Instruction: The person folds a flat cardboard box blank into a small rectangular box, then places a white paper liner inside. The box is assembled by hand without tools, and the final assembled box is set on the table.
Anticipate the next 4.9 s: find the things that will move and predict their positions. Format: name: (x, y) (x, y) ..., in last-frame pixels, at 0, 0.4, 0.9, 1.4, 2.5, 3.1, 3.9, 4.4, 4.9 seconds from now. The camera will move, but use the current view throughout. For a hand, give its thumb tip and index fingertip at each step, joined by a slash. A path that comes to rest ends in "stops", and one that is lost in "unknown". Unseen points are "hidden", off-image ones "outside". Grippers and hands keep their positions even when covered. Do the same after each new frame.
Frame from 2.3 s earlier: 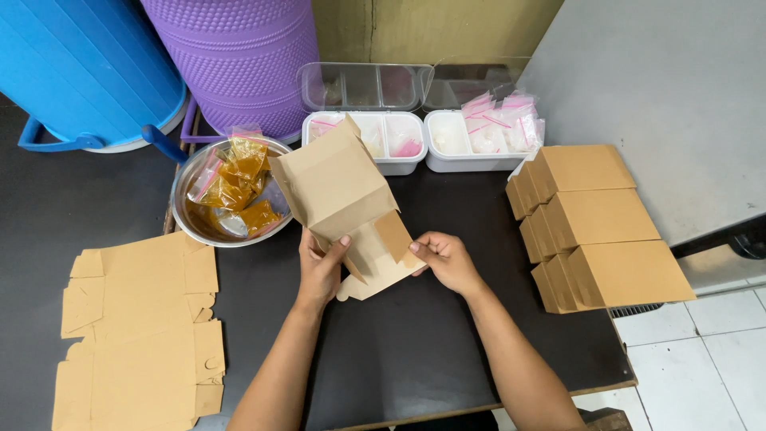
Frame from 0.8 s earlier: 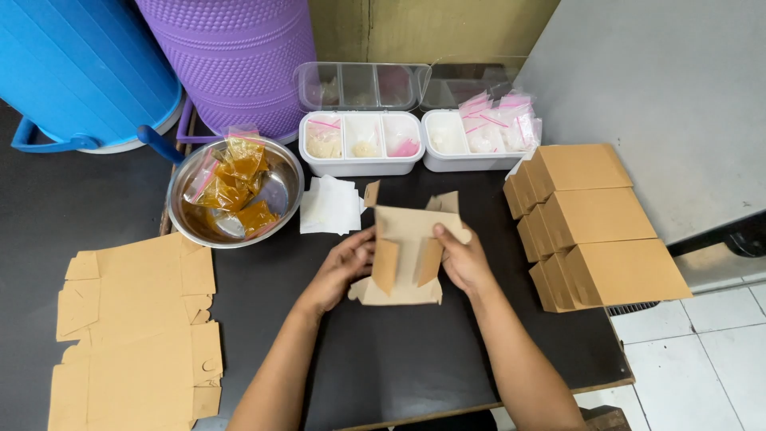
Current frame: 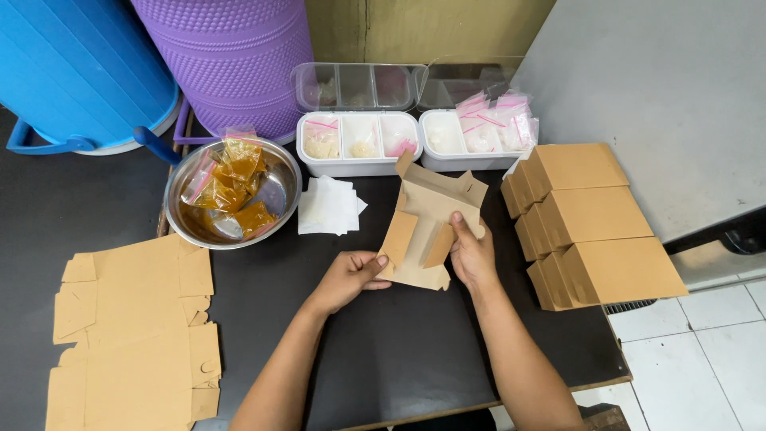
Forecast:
brown cardboard box blank: (429, 225) (432, 222) (429, 227) (419, 232) (376, 271) (385, 286) (403, 285) (403, 298) (400, 241)
left hand: (389, 259)/(397, 259) (386, 264)/(395, 271) (388, 258)/(400, 264) (347, 231)/(379, 234) (328, 235)/(323, 212) (344, 235)/(347, 216) (366, 247)/(357, 216) (406, 265)/(396, 249) (428, 251)/(428, 244)
right hand: (454, 206)/(456, 204) (458, 205)/(461, 205) (452, 204)/(455, 206) (439, 217)/(443, 204) (430, 251)/(409, 223) (405, 245)/(422, 235) (445, 229)/(447, 228) (419, 251)/(424, 251) (444, 249)/(450, 249)

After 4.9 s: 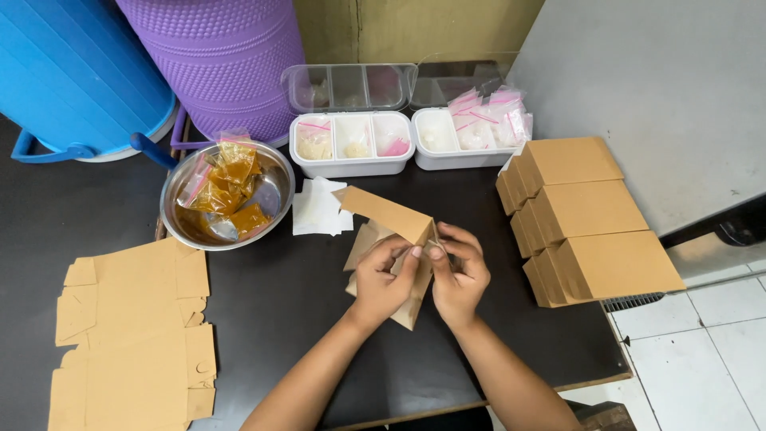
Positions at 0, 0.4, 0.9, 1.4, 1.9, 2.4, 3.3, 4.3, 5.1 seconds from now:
brown cardboard box blank: (389, 239) (384, 251) (381, 250) (381, 249) (380, 247) (378, 248) (371, 244) (360, 215) (365, 242)
left hand: (417, 250)/(418, 242) (407, 263)/(405, 255) (405, 265)/(403, 255) (404, 266)/(401, 256) (401, 263)/(400, 254) (402, 261)/(401, 254) (396, 262)/(393, 252) (396, 281)/(390, 231) (402, 269)/(400, 247)
right hand: (433, 247)/(439, 246) (417, 250)/(419, 249) (416, 252)/(416, 252) (413, 255)/(415, 255) (404, 254)/(408, 251) (407, 256)/(409, 255) (395, 258)/(400, 249) (403, 263)/(420, 235) (401, 272)/(419, 259)

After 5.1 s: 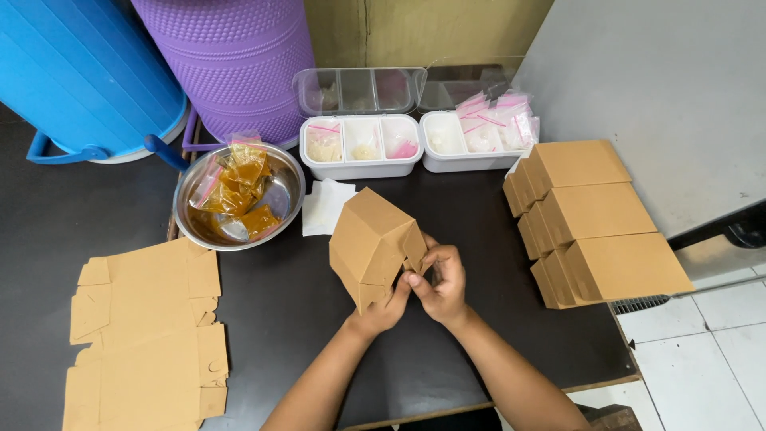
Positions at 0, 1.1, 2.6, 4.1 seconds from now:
brown cardboard box blank: (375, 243) (363, 253) stops
left hand: (412, 269)/(410, 248) (408, 249)/(410, 252) (403, 252)/(403, 250) (408, 261)/(406, 251)
right hand: (411, 272)/(428, 260) (418, 249)/(418, 250) (412, 254)/(413, 252) (405, 272)/(410, 258)

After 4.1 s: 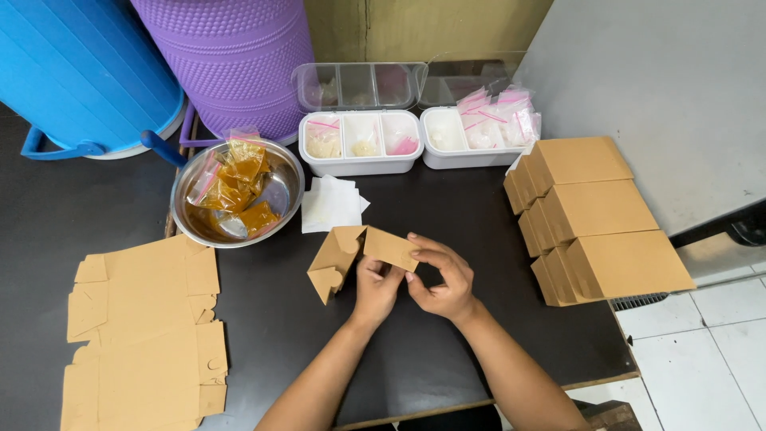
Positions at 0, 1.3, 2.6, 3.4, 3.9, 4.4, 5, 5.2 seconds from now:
brown cardboard box blank: (359, 249) (381, 251) (394, 243) (397, 243) (397, 240) (392, 237) (397, 237) (399, 232)
left hand: (410, 258)/(408, 249) (388, 267)/(397, 245) (414, 262)/(415, 264) (413, 260)/(410, 260) (418, 263)/(417, 255) (418, 260)/(418, 247) (413, 263)/(414, 264) (409, 251)/(400, 267)
right hand: (406, 269)/(411, 255) (416, 265)/(402, 247) (424, 247)/(435, 250) (438, 245)/(436, 243) (435, 242)/(438, 245) (425, 246)/(435, 244) (435, 250)/(435, 277) (430, 250)/(438, 275)

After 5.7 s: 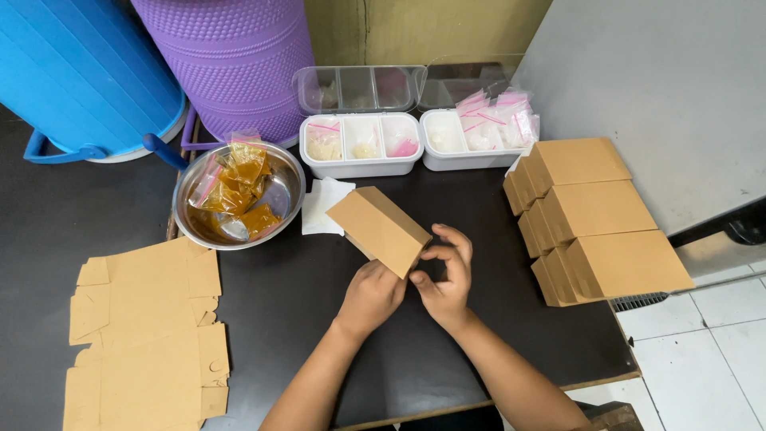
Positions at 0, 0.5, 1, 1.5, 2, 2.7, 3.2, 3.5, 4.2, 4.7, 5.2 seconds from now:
brown cardboard box blank: (379, 230) (375, 232) (406, 220) (413, 226) (413, 223) (408, 224) (403, 225) (399, 225) (403, 238) (350, 244) (360, 231)
left hand: (399, 268)/(408, 268) (399, 269)/(408, 270) (419, 269)/(426, 265) (417, 267)/(423, 261) (411, 265)/(412, 260) (415, 262)/(416, 255) (420, 265)/(418, 255) (420, 267)/(420, 258) (454, 302)/(451, 269) (387, 255)/(382, 228) (399, 239)/(403, 254)
right hand: (411, 275)/(423, 257) (406, 272)/(422, 250) (419, 263)/(442, 260) (439, 259)/(454, 261) (443, 262)/(455, 253) (440, 252)/(448, 245) (426, 257)/(434, 252) (422, 260)/(426, 254) (445, 244)/(469, 201) (401, 289)/(411, 260) (404, 263)/(414, 254)

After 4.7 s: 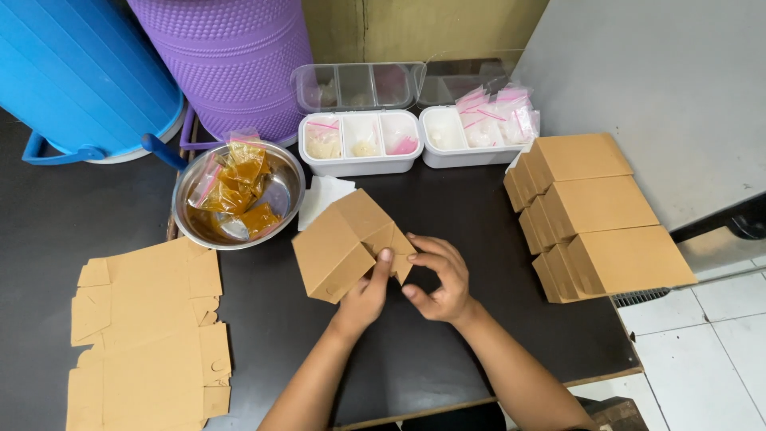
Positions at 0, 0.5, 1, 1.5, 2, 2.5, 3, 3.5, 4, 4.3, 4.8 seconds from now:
brown cardboard box blank: (351, 243) (360, 230) (368, 239) (367, 242) (371, 241) (366, 239) (362, 244) (384, 249) (384, 244) (379, 244) (394, 240)
left hand: (387, 253)/(383, 226) (399, 237)/(403, 252) (405, 244)/(401, 238) (422, 248)/(400, 233) (424, 254)/(397, 233) (421, 253)/(403, 240) (430, 260)/(421, 255) (432, 261)/(412, 246) (420, 260)/(417, 265) (424, 251)/(413, 265) (414, 257)/(414, 271)
right hand: (401, 288)/(411, 258) (404, 261)/(415, 252) (418, 253)/(434, 255) (428, 246)/(434, 249) (423, 250)/(432, 253) (420, 249)/(433, 246) (419, 250)/(425, 240) (426, 241)/(435, 241) (434, 236)/(435, 244) (427, 238)/(433, 247) (430, 235)/(426, 227)

